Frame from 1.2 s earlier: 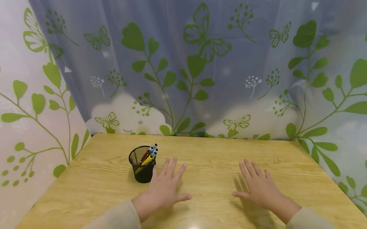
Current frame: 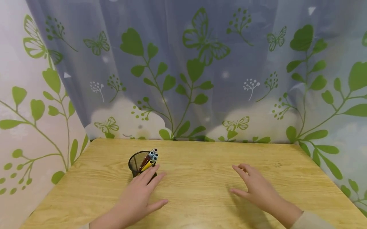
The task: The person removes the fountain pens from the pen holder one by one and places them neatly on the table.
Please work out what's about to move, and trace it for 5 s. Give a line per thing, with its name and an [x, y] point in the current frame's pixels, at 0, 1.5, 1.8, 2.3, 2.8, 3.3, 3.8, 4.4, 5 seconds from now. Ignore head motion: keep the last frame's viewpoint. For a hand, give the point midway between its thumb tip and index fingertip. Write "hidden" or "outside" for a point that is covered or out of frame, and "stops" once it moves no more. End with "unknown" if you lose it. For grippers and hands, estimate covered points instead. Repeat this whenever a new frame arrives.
left hand: [169, 181] [141, 155] [141, 155] [143, 156] stops
right hand: [229, 174] [209, 174] [204, 174] [191, 171] [173, 168] [159, 163] [154, 161] [152, 159] [160, 158]

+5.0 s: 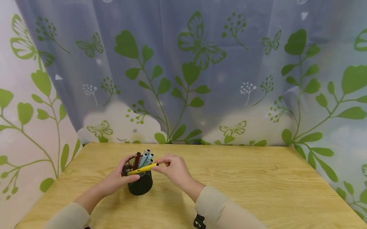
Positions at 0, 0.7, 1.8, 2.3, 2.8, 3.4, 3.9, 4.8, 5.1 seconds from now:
yellow fountain pen: [143, 169] [144, 168] [145, 169] [146, 168] [148, 169] [153, 169] [155, 168] [163, 168] [169, 167]
right hand: [155, 163] [158, 164] [164, 166] [165, 168] [168, 167] [172, 167] [175, 166] [183, 166] [188, 165]

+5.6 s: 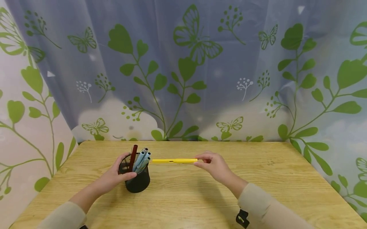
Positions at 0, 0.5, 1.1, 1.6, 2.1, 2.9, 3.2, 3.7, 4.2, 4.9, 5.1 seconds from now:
yellow fountain pen: [175, 161] [195, 163] [205, 163] [210, 166] [212, 167] stops
right hand: [194, 159] [210, 161] [220, 160] [223, 163] [224, 165] [225, 165] [226, 164] [223, 164] [223, 163] [216, 158] [213, 158]

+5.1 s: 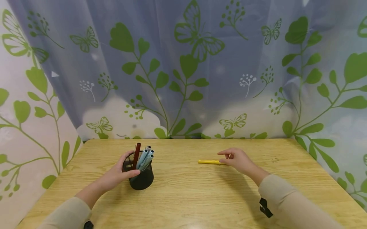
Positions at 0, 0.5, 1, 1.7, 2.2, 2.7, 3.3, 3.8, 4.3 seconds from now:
right hand: [217, 155] [207, 157] [197, 157] [180, 159] [172, 160] [166, 160] [158, 157] [150, 157] [148, 160]

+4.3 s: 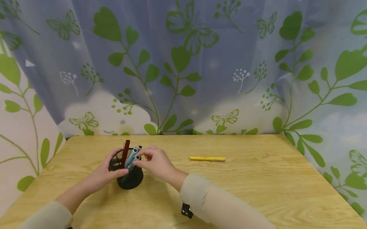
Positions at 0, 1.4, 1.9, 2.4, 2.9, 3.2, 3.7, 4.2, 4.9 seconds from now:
light blue fountain pen: [131, 167] [143, 163] [149, 162] [153, 161] [162, 160] [166, 159] [178, 159] [189, 155] [201, 156]
right hand: [137, 158] [163, 160] [168, 157] [173, 158] [181, 158] [185, 158] [195, 158] [205, 155] [216, 155]

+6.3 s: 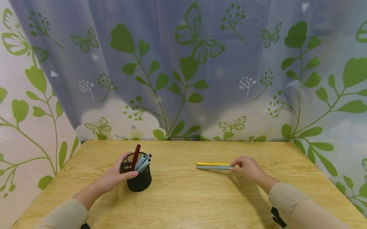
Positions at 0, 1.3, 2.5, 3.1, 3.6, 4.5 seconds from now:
light blue fountain pen: [215, 167] [215, 168] [211, 170] [205, 170] stops
right hand: [228, 166] [229, 169] [223, 168] [216, 161] [207, 162] [193, 163]

